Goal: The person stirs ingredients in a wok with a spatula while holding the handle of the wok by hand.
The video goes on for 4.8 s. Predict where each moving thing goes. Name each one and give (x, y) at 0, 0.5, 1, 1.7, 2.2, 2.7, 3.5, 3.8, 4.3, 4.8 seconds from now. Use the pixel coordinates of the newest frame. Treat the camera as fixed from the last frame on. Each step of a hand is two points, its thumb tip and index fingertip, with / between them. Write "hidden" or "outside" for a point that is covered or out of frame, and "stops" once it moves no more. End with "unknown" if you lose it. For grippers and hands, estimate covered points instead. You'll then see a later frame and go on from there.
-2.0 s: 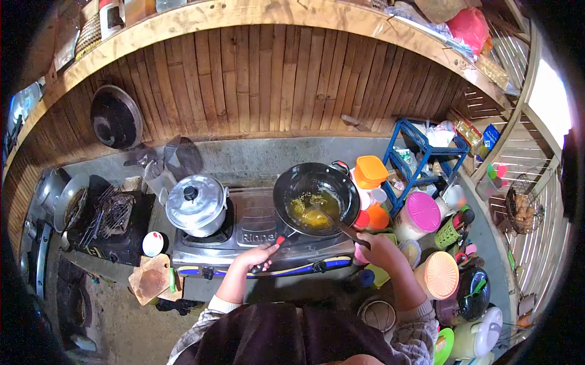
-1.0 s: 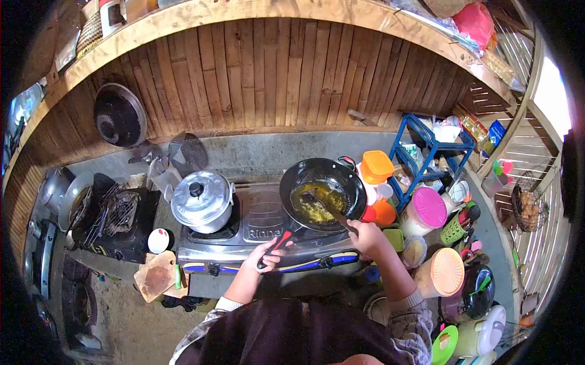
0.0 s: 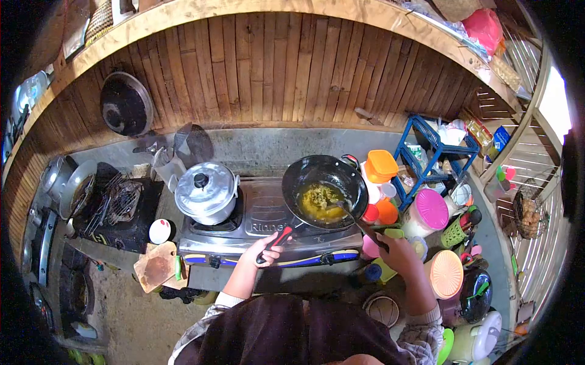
dark long-handled spatula: (360, 224) (355, 229) (332, 206) (345, 217) (362, 229) (348, 207) (355, 213) (366, 222) (364, 227) (342, 207)
right hand: (378, 244)/(379, 233) (376, 254)/(376, 243) (351, 228)/(349, 216) (369, 238)/(367, 226) (387, 249)/(386, 239) (361, 225)/(361, 213) (370, 229)/(369, 217) (386, 242)/(387, 228) (387, 244)/(385, 233) (355, 224)/(355, 211)

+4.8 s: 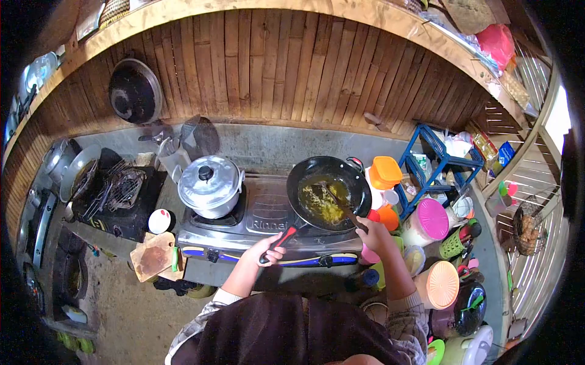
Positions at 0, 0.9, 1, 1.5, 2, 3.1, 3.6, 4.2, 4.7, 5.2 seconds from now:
dark long-handled spatula: (346, 210) (373, 230) (374, 233) (355, 228) (344, 206) (362, 233) (339, 210) (348, 220) (366, 241) (354, 219)
left hand: (280, 231)/(286, 236) (280, 230)/(290, 235) (279, 230)/(291, 234) (280, 230)/(293, 236) (279, 229)/(293, 238) stops
right hand: (357, 228)/(358, 215) (389, 251)/(392, 237) (393, 255)/(396, 242) (374, 251)/(375, 236) (353, 225)/(356, 211) (380, 252)/(383, 243) (354, 226)/(354, 218) (363, 242)/(364, 234) (386, 264)/(387, 257) (365, 239)/(368, 229)

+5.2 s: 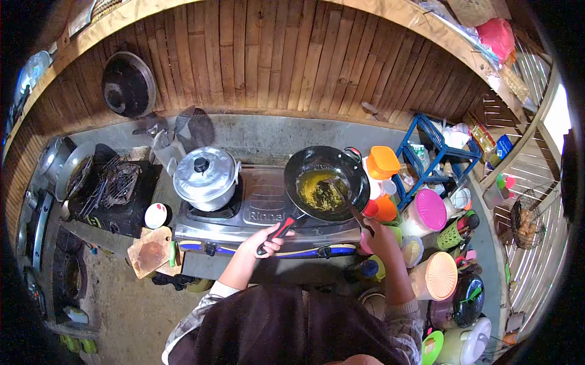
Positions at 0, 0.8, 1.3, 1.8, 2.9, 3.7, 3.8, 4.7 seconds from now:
dark long-handled spatula: (353, 209) (355, 217) (370, 225) (347, 202) (376, 235) (341, 206) (340, 203) (371, 228)
right hand: (364, 230)/(367, 220) (372, 238)/(373, 228) (389, 243)/(388, 235) (358, 224)/(359, 210) (397, 259)/(398, 245) (358, 230)/(358, 217) (356, 228)/(357, 216) (390, 253)/(391, 241)

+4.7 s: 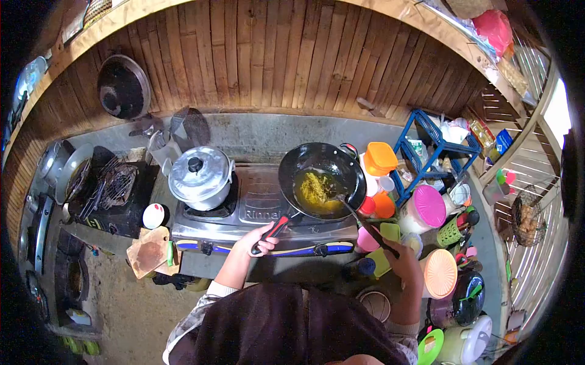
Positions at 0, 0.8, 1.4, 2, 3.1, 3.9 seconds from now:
dark long-handled spatula: (367, 225) (372, 236) (369, 234) (343, 217) (362, 224) (378, 236)
right hand: (386, 251)/(387, 239) (397, 262)/(396, 247) (393, 257)/(392, 245) (362, 243)/(362, 231) (383, 249)/(383, 235) (402, 259)/(401, 245)

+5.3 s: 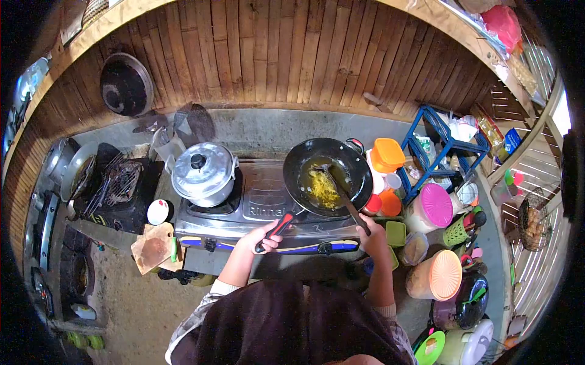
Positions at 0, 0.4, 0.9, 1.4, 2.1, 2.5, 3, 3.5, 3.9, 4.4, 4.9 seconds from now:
dark long-handled spatula: (348, 203) (359, 216) (376, 237) (352, 218) (349, 214) (369, 228) (361, 219) (343, 206) (363, 222) (363, 224) (343, 212)
left hand: (276, 217)/(291, 224) (271, 213)/(282, 220) (270, 210)/(278, 218) (273, 228)/(273, 218) (272, 229)/(275, 213) stops
right hand: (358, 227)/(361, 213) (375, 240)/(377, 231) (394, 263)/(397, 253) (367, 247)/(372, 238) (364, 237)/(371, 229) (393, 252)/(395, 250) (379, 237)/(382, 233) (350, 233)/(357, 223) (378, 242)/(383, 236) (379, 249)/(384, 242) (344, 243)/(353, 227)

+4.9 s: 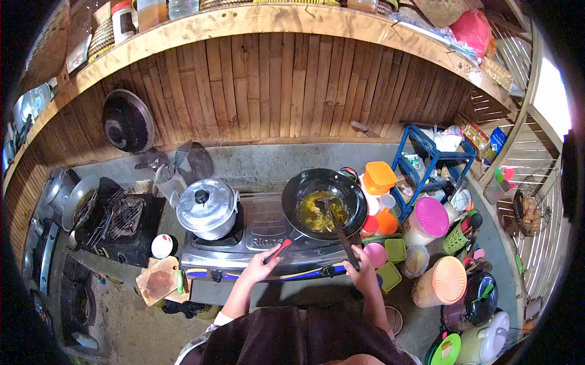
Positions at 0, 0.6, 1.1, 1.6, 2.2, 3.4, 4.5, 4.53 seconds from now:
dark long-handled spatula: (341, 234) (351, 236) (353, 239) (328, 233) (367, 239) (359, 237) (343, 231) (343, 231)
right hand: (345, 262)/(352, 246) (367, 259)/(370, 248) (366, 258)/(368, 251) (326, 269)/(325, 257) (382, 257)/(381, 252) (368, 254)/(373, 244) (351, 261)/(354, 250) (351, 261)/(354, 249)

